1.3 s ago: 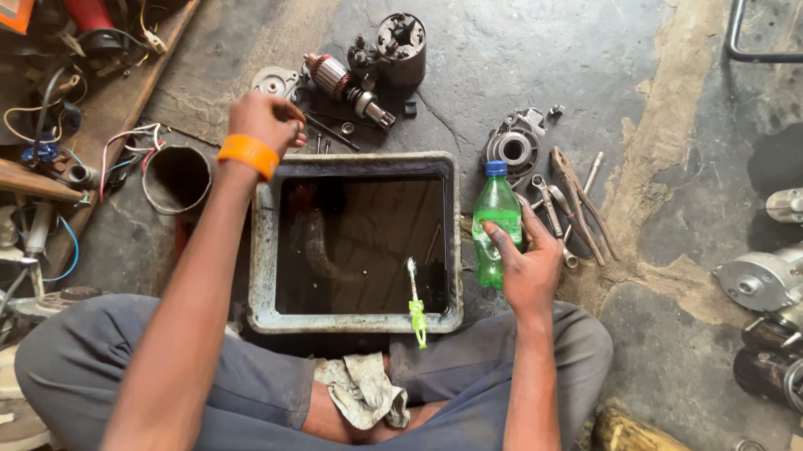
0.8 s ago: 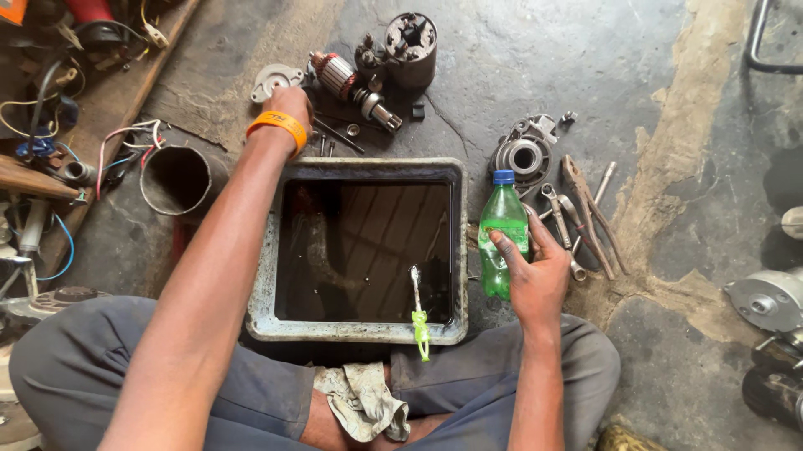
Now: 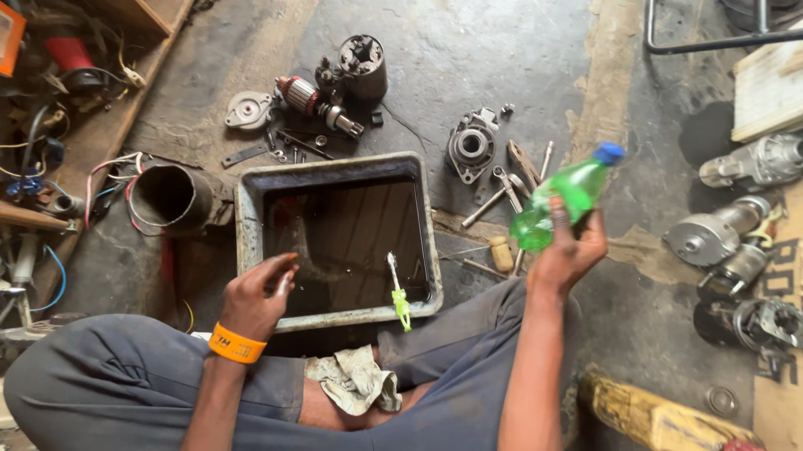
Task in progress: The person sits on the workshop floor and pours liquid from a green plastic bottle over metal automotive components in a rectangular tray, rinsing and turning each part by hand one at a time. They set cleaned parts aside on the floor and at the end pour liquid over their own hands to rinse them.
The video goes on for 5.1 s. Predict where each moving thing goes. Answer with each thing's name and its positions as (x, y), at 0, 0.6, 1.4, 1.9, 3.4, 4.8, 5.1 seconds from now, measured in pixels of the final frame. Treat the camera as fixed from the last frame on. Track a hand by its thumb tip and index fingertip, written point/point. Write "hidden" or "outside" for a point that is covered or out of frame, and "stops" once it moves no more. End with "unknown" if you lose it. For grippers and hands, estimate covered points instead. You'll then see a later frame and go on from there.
green plastic bottle with blue cap: (565, 198) (581, 203) (561, 243) (494, 315) (428, 315) (384, 262) (388, 251)
left hand: (292, 266)/(293, 249) (330, 284)/(340, 269) (370, 276)/(370, 262) (384, 236)/(382, 231) (344, 203)/(371, 195) (396, 256)/(391, 223) (397, 254)/(394, 221)
right hand: (553, 199)/(566, 189) (585, 201)/(585, 188) (569, 245)/(555, 223) (487, 335)/(504, 288) (441, 335)/(448, 290) (403, 276)/(393, 236) (413, 270)/(400, 231)

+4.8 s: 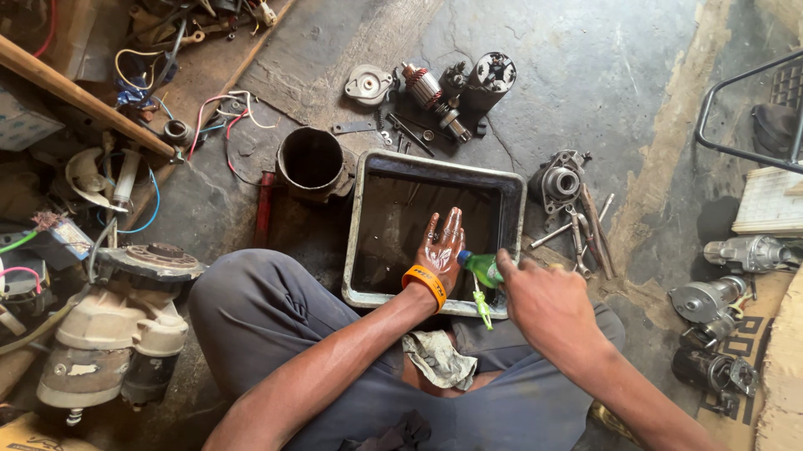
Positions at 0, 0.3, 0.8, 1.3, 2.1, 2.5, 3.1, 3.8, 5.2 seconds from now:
green plastic bottle with blue cap: (492, 269) (494, 260) (490, 262) (501, 267) (516, 267) (532, 257) (524, 277) (514, 280) (499, 302)
left hand: (456, 255)/(457, 224) (458, 254)/(461, 224) (459, 250)/(462, 219) (460, 248)/(470, 211) (457, 241)/(465, 202) (464, 227)/(465, 200) (420, 174)/(458, 202) (410, 178)/(446, 182) (468, 223)/(478, 226)
right hand: (511, 286)/(504, 249) (518, 282)/(509, 245) (518, 275)/(506, 243) (537, 273)/(525, 245) (546, 272)/(541, 251) (546, 278)/(545, 247) (534, 300)/(538, 261) (536, 302)/(530, 266) (510, 302)/(508, 278)

